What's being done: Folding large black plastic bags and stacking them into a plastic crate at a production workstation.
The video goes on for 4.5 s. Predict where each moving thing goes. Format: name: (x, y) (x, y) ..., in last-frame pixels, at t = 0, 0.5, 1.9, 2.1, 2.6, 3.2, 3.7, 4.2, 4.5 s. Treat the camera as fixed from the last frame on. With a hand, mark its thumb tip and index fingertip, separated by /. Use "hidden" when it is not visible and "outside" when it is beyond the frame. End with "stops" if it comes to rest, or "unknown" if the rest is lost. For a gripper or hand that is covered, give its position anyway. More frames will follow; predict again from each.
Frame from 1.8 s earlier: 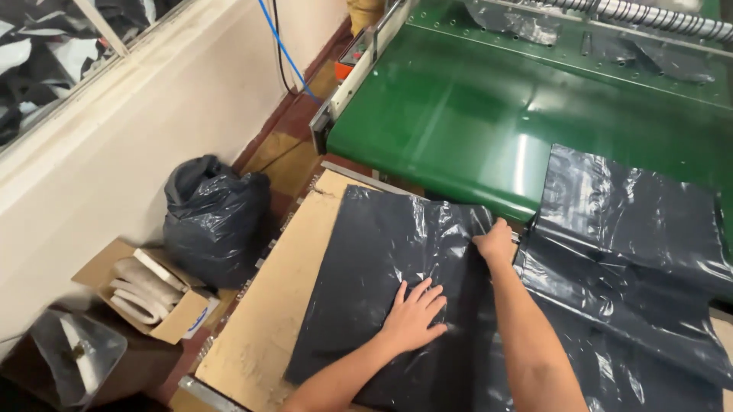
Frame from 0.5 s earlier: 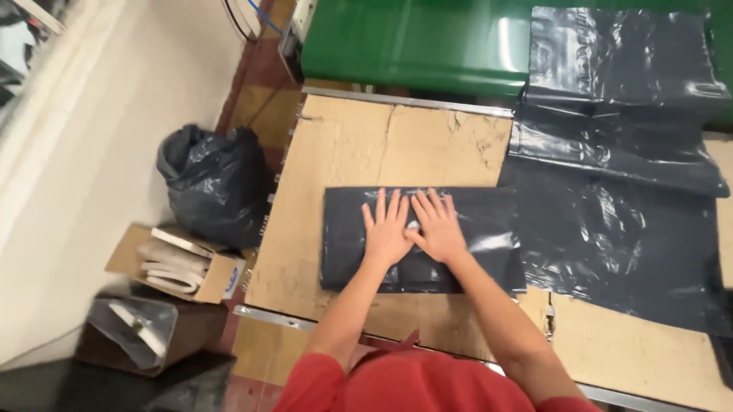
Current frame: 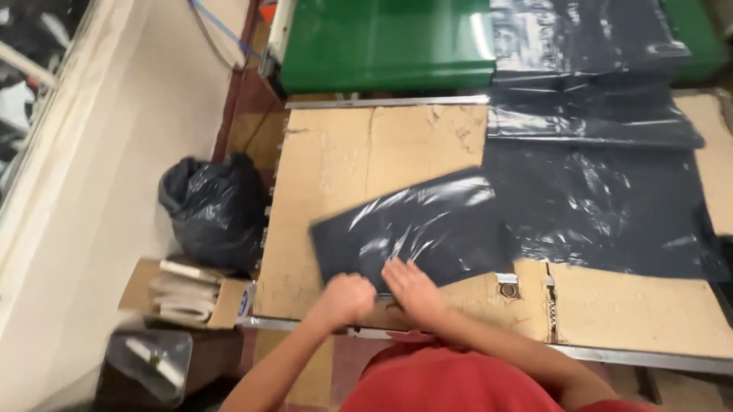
black plastic bag: (410, 232) (400, 256) (366, 263) stops
black plastic bag: (593, 143) (593, 143) (569, 137) (572, 133) (586, 154) (624, 236) (592, 208) (544, 205) (549, 209)
left hand: (372, 299)/(367, 297) (343, 268)/(339, 267) (504, 201)/(488, 204) (502, 207)/(491, 211) (549, 211)/(541, 212) (592, 342)/(570, 350) (521, 161)/(522, 168) (506, 125)/(509, 132) (589, 192)/(578, 169)
right hand: (389, 314)/(382, 273) (468, 266)/(465, 274) (642, 201)/(668, 193) (639, 213)/(652, 196) (580, 297)/(590, 292) outside outside (644, 136)/(652, 135) (632, 127)/(662, 119)

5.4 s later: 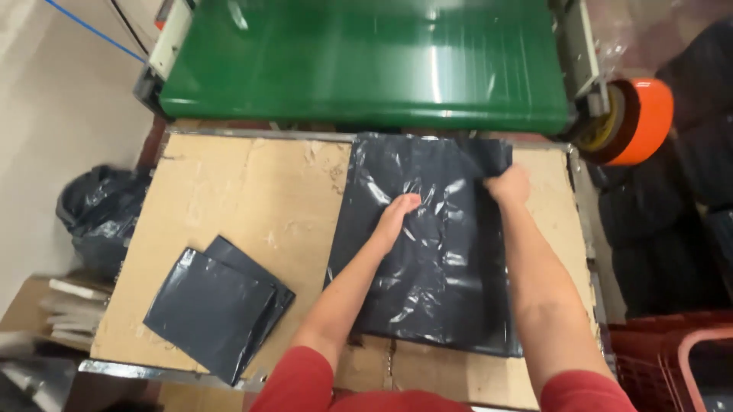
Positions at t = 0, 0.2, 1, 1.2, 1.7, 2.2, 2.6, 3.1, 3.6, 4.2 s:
black plastic bag: (218, 308) (218, 308) (218, 308) (218, 308) (218, 308) (218, 308) (218, 308) (218, 308) (218, 308) (207, 325)
black plastic bag: (426, 243) (426, 249) (424, 248) (418, 286) (419, 306) (426, 332) (459, 337) (481, 361) (425, 345) (276, 302)
left hand: (408, 202)/(419, 201) (413, 205)/(424, 204) (399, 203)/(416, 209) (334, 208)/(375, 221) (350, 328)/(342, 304) (403, 389)/(399, 386) (412, 309)/(400, 309) (445, 333)/(432, 324) (177, 297)/(164, 292) (184, 277)/(184, 277)
right hand: (485, 186)/(505, 176) (485, 196)/(509, 187) (476, 193)/(484, 185) (482, 295)/(483, 286) (469, 383)/(464, 339) (402, 404)/(404, 373) (483, 378)/(473, 377) (501, 374)/(514, 361) (457, 341)/(463, 334) (296, 314)/(312, 303)

